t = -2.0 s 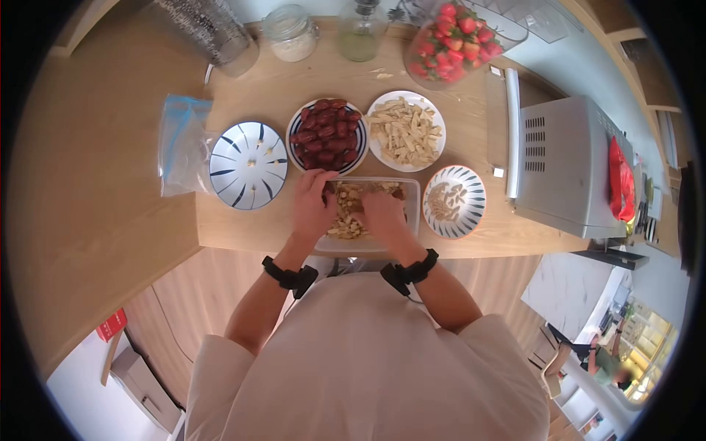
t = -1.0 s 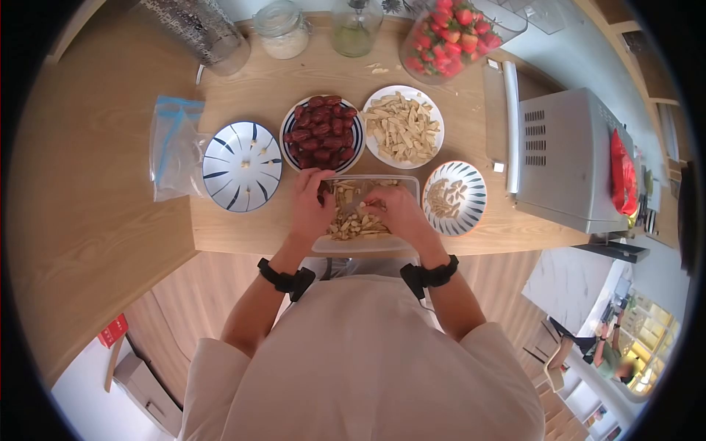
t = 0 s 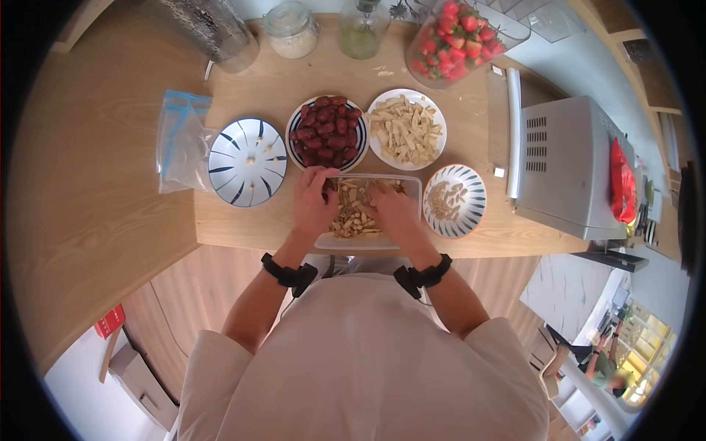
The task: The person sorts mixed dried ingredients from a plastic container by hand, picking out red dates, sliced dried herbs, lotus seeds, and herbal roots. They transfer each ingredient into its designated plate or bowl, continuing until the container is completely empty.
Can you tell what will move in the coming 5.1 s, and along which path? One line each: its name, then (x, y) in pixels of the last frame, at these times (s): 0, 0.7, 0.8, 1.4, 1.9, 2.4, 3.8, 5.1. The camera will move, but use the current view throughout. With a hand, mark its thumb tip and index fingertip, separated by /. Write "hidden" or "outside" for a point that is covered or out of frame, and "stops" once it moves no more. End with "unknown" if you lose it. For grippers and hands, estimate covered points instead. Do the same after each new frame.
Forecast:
pale dried herb slice: hidden hidden hidden hidden hidden (387, 185) (396, 137) hidden
right hand: (369, 208)/(374, 196) (342, 226)/(344, 202) (342, 225)/(342, 208) (362, 207)/(360, 200) (367, 211)/(365, 206) (388, 183)/(384, 177) (398, 137)/(401, 134) (380, 220)/(373, 207)

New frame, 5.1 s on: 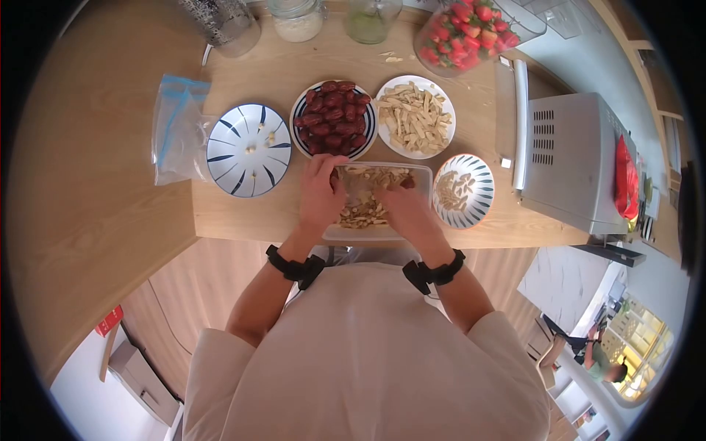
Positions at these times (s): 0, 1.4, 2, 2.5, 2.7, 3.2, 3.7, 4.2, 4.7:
clear rectangular plastic container: (377, 201) (377, 201) (377, 201) (377, 201) (377, 201) (377, 201) (378, 203) (376, 201) (362, 203)
pale dried herb slice: hidden hidden hidden (384, 204) (387, 195) (444, 117) hidden hidden hidden
left hand: (335, 180)/(344, 160) (336, 180)/(344, 159) (336, 180)/(344, 161) (336, 179)/(344, 160) (336, 179)/(344, 160) (337, 179)/(346, 160) (336, 178)/(346, 160) (338, 179)/(346, 159) (316, 186)/(327, 163)
right hand: (388, 210)/(381, 196) (382, 222)/(382, 211) (383, 221)/(382, 217) (385, 209)/(389, 207) (385, 204)/(388, 203) (441, 124)/(446, 120) (424, 175)/(423, 163) (402, 207)/(400, 199) (368, 222)/(373, 212)

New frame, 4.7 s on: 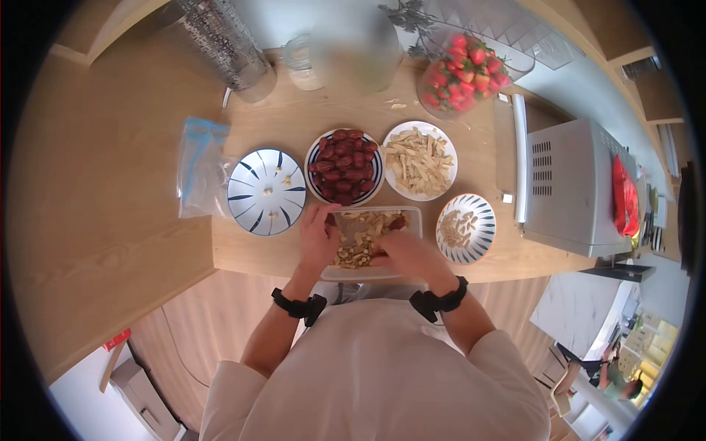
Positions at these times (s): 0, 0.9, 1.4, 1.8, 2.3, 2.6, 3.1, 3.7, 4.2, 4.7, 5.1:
right hand: (376, 260)/(380, 251) (407, 222)/(402, 214) (376, 258)/(370, 234) (366, 257)/(358, 230) (363, 266)/(354, 251) (368, 261)/(363, 252) (375, 250)/(366, 239) (366, 269)/(362, 259) (354, 267)/(353, 259) (367, 251)/(368, 245) (387, 242)/(387, 244)

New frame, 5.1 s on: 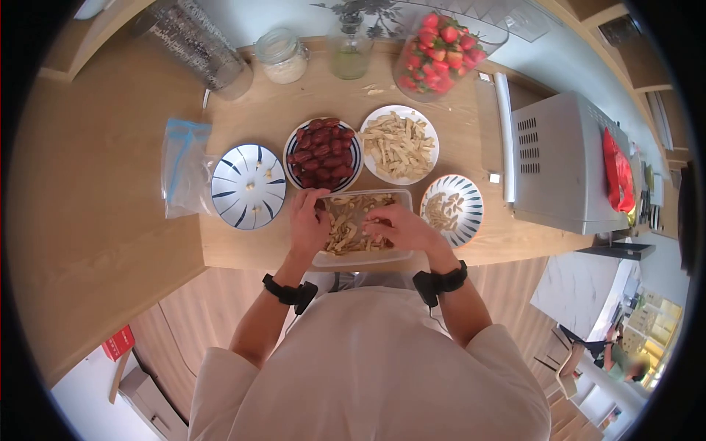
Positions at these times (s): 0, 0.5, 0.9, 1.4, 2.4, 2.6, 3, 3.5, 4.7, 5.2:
clear rectangular plastic container: (362, 227) (362, 227) (362, 227) (367, 226) (370, 225) (370, 225) (370, 225) (372, 227) (358, 230) (346, 227)
small dried root piece: (365, 222) (442, 212) hidden hidden hidden hidden hidden hidden hidden hidden
bunch of pale dried herb slices: hidden hidden hidden hidden hidden hidden hidden hidden (352, 227) (336, 218)
left hand: (318, 211)/(324, 193) (333, 210)/(342, 190) (335, 208)/(342, 190) (335, 206)/(341, 190) (359, 243)/(361, 234) (281, 200)/(276, 194) (285, 212)/(281, 199) (342, 241)/(349, 232) (356, 232)/(358, 221) (337, 224)/(340, 212)
right hand: (367, 228)/(368, 229) (447, 216)/(447, 211) (454, 208)/(454, 211) (437, 186)/(436, 180) (360, 242)/(359, 219) (377, 230)/(376, 210) (386, 221)/(387, 214) (394, 220)/(396, 218) (376, 226)/(378, 226) (355, 231)/(358, 222)

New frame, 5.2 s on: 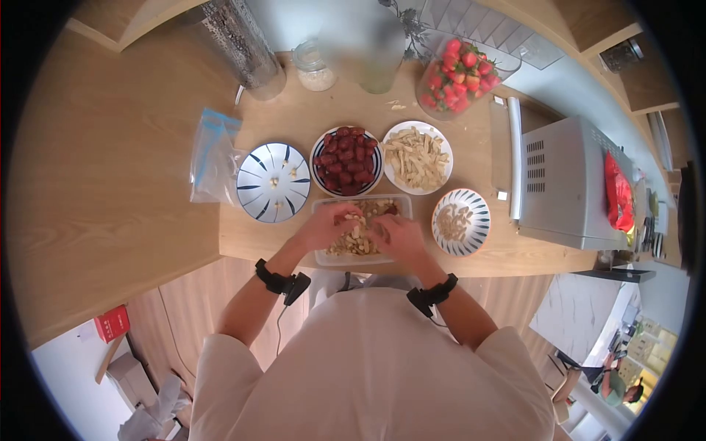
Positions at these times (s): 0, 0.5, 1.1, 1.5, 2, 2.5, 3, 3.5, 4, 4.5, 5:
bunch of pale dried herb slices: (355, 218) (372, 220) (431, 178) (423, 169) hidden hidden hidden hidden hidden hidden hidden
small dried root piece: hidden hidden hidden hidden hidden (372, 226) (445, 227) hidden hidden hidden hidden
cream lotus seed: hidden hidden hidden hidden hidden hidden hidden (452, 213) (441, 211) (353, 202) (275, 196)
left hand: (356, 223)/(360, 213) (365, 223)/(366, 217) (364, 229)/(363, 222) (361, 220)/(365, 220) (359, 226)/(366, 221) (375, 231)/(374, 225) (446, 233)/(446, 225) (441, 197)/(458, 205) (442, 194)/(440, 218) (356, 189)/(356, 190) (282, 199)/(277, 192)
right hand: (372, 231)/(375, 224) (373, 230)/(377, 223) (427, 183)/(431, 179) (421, 175)/(427, 164) (401, 228)/(403, 221) (396, 243)/(397, 239) (450, 247)/(454, 241) (462, 240)/(467, 236) (464, 229)/(467, 227) (449, 209)/(450, 205) (442, 207)/(440, 201)

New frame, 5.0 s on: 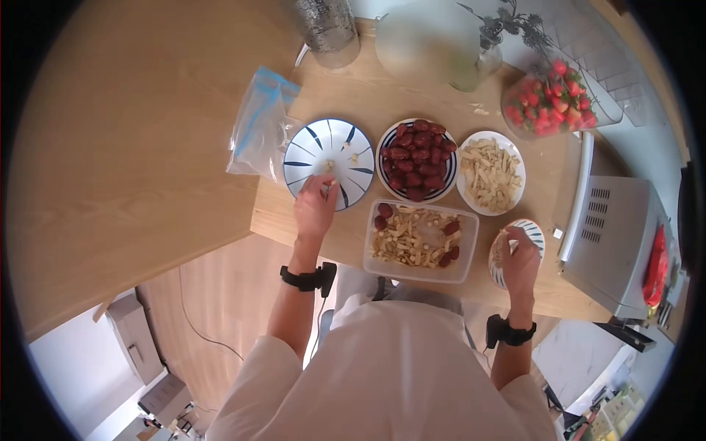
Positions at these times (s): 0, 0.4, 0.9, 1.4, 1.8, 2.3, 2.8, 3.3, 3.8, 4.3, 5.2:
cream lotus seed: (329, 182) (329, 167) stops
pale dried herb slice: hidden (435, 244) (517, 181) hidden hidden hidden hidden hidden hidden hidden hidden
left hand: (336, 187)/(332, 178) (386, 210)/(387, 204) (415, 246)/(421, 236) (411, 245)/(416, 238) (419, 248)/(419, 241) (420, 236)/(422, 230) (400, 248)/(404, 245) (401, 239)/(406, 230) (412, 262)/(423, 252) (415, 250)/(419, 246) (417, 228)/(415, 224)
right hand: (508, 239)/(508, 231) (440, 245)/(440, 242) (512, 185)/(517, 177) (466, 233)/(473, 222) (462, 241)/(467, 231) (445, 253)/(449, 247) (456, 256)/(460, 252) (455, 252)/(459, 251) stops

